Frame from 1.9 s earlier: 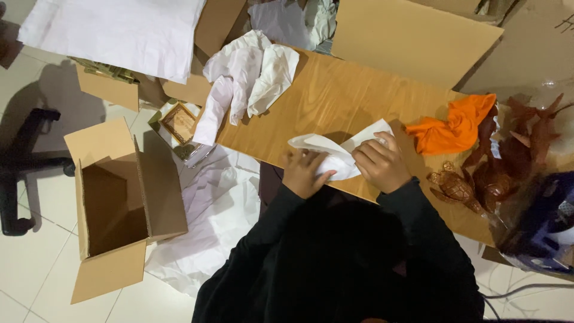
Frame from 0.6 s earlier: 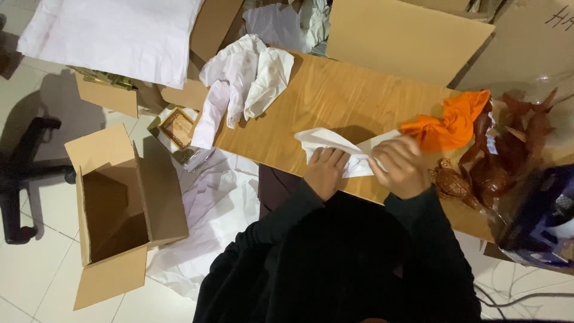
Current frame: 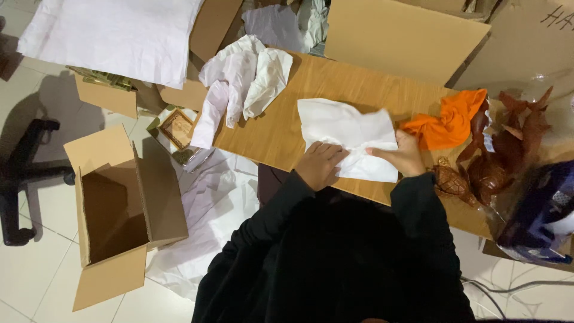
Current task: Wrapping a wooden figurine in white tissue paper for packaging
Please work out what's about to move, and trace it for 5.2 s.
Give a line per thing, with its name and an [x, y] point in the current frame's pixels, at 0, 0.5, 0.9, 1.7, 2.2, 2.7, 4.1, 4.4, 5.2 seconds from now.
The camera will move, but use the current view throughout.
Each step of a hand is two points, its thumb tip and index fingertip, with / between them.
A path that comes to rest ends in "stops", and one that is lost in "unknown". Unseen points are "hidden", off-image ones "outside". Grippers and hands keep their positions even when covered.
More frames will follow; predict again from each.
figurine wrapped in white tissue paper: [350, 145] [351, 147] [351, 148] [343, 154] [351, 161] [351, 165] [342, 174] [349, 178] [344, 178]
left hand: [339, 170]/[347, 153] [342, 176]/[357, 153] [342, 173]/[356, 155] [318, 145]/[294, 128] [323, 154]/[327, 146] [324, 169]/[323, 157] [325, 182]/[325, 177] [328, 173]/[326, 172] [332, 179]/[331, 177]
right hand: [367, 151]/[378, 139] [370, 153]/[377, 153] [372, 149]/[375, 146] [350, 164]/[365, 145] [352, 162]/[370, 138] [359, 164]/[369, 148] [365, 177]/[361, 175] [398, 202]/[373, 171] [356, 218]/[344, 169]

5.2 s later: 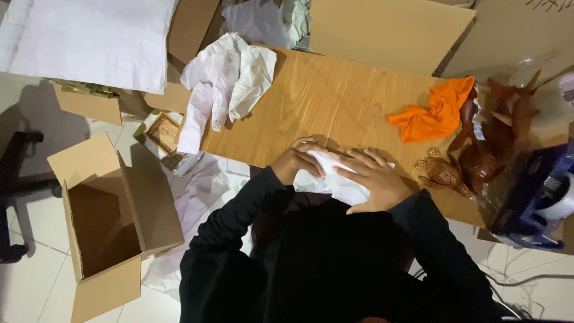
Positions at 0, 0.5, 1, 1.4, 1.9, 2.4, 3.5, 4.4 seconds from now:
figurine wrapped in white tissue paper: [334, 178] [333, 177] [330, 179] [329, 178] [329, 177] [328, 173] [333, 159] [311, 147]
left hand: [321, 179]/[320, 178] [302, 181]/[320, 184] [310, 159]/[315, 146] [307, 161]/[306, 146] [304, 170]/[302, 142] [306, 170]/[301, 151] [325, 158]/[316, 138] [326, 162]/[313, 140]
right hand: [348, 217]/[333, 169] [346, 213]/[333, 177] [345, 211]/[334, 180] [345, 211]/[334, 180] [345, 212]/[334, 178] [342, 184]/[338, 176] [350, 158]/[344, 138] [316, 138]/[314, 136]

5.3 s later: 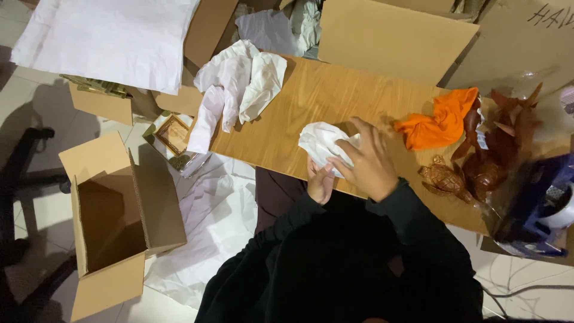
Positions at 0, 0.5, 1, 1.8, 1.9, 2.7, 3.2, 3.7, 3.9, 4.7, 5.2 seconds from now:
figurine wrapped in white tissue paper: [329, 148] [338, 158] [335, 155] [321, 150] [316, 150] [321, 152] [325, 156] [327, 161] [328, 160] [323, 158] [321, 156]
left hand: [332, 162]/[319, 143] [331, 166]/[318, 146] [332, 165]/[318, 142] [331, 165]/[318, 146] [331, 166]/[318, 146] [334, 167]/[318, 144] [332, 166]/[318, 146] [334, 166]/[315, 146] [332, 164]/[317, 146] [317, 144]/[324, 136] [305, 143]/[313, 138]
right hand: [337, 153]/[341, 142] [354, 146]/[351, 142] [344, 161]/[351, 153] [322, 158]/[322, 140] [319, 154]/[318, 141] [309, 146]/[311, 146] [320, 171]/[323, 141] [340, 172]/[329, 159] [340, 170]/[327, 156] [341, 156]/[334, 142] [338, 181]/[343, 150]

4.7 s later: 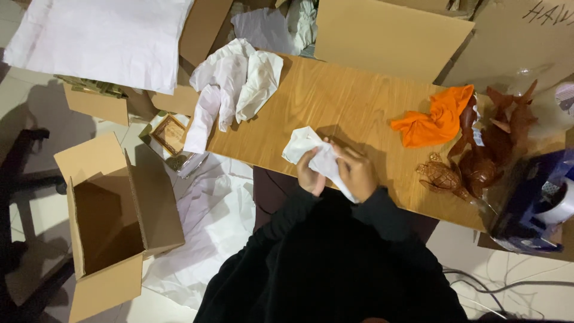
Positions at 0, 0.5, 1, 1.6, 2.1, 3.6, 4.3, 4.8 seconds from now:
figurine wrapped in white tissue paper: [319, 158] [318, 157] [317, 162] [316, 162] [331, 155] [355, 149] [361, 152] [361, 151]
left hand: [313, 144]/[320, 136] [302, 143]/[309, 138] [318, 168]/[311, 142] [307, 167]/[295, 159] [316, 160]/[314, 134] [328, 163]/[329, 157] [332, 166]/[332, 163] [331, 165]/[331, 163]
right hand: [338, 156]/[330, 142] [335, 181]/[339, 150] [337, 180]/[333, 157] [334, 183]/[332, 163] [357, 164]/[346, 154] [437, 167]/[461, 157] [569, 233]/[551, 235] outside/[562, 255]

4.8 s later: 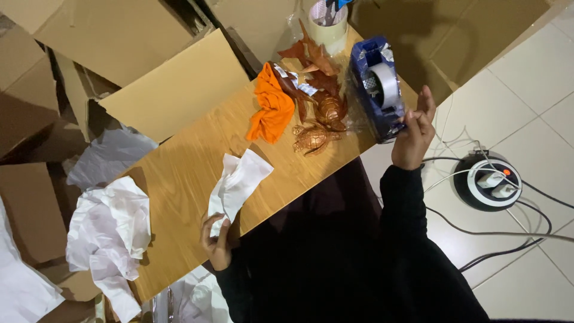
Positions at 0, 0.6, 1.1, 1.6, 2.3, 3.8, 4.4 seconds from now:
right hand: [409, 111]/[406, 123] [410, 119]/[400, 133] [407, 121]/[404, 133] [409, 119]/[400, 134] [405, 122]/[401, 134] [413, 125]/[410, 135] [406, 137]/[423, 120]

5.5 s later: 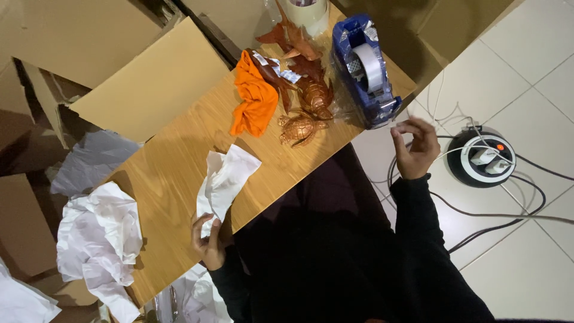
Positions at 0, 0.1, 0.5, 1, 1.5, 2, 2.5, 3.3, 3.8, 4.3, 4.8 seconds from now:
small scrap of clear tape: [393, 126] [393, 124] [391, 122] [357, 139] hidden hidden hidden hidden hidden hidden hidden
strip of clear tape: hidden hidden hidden hidden hidden hidden [390, 105] [393, 123] [391, 121] [394, 125] [389, 137]
right hand: [392, 128]/[409, 120] [393, 126]/[397, 129] [389, 131]/[391, 133] [353, 136]/[363, 134] [373, 129]/[383, 132] [394, 110]/[387, 115] [394, 104]/[395, 118] [399, 129]/[400, 138] [402, 132]/[400, 141] [399, 134]/[396, 145] [405, 127]/[390, 131]

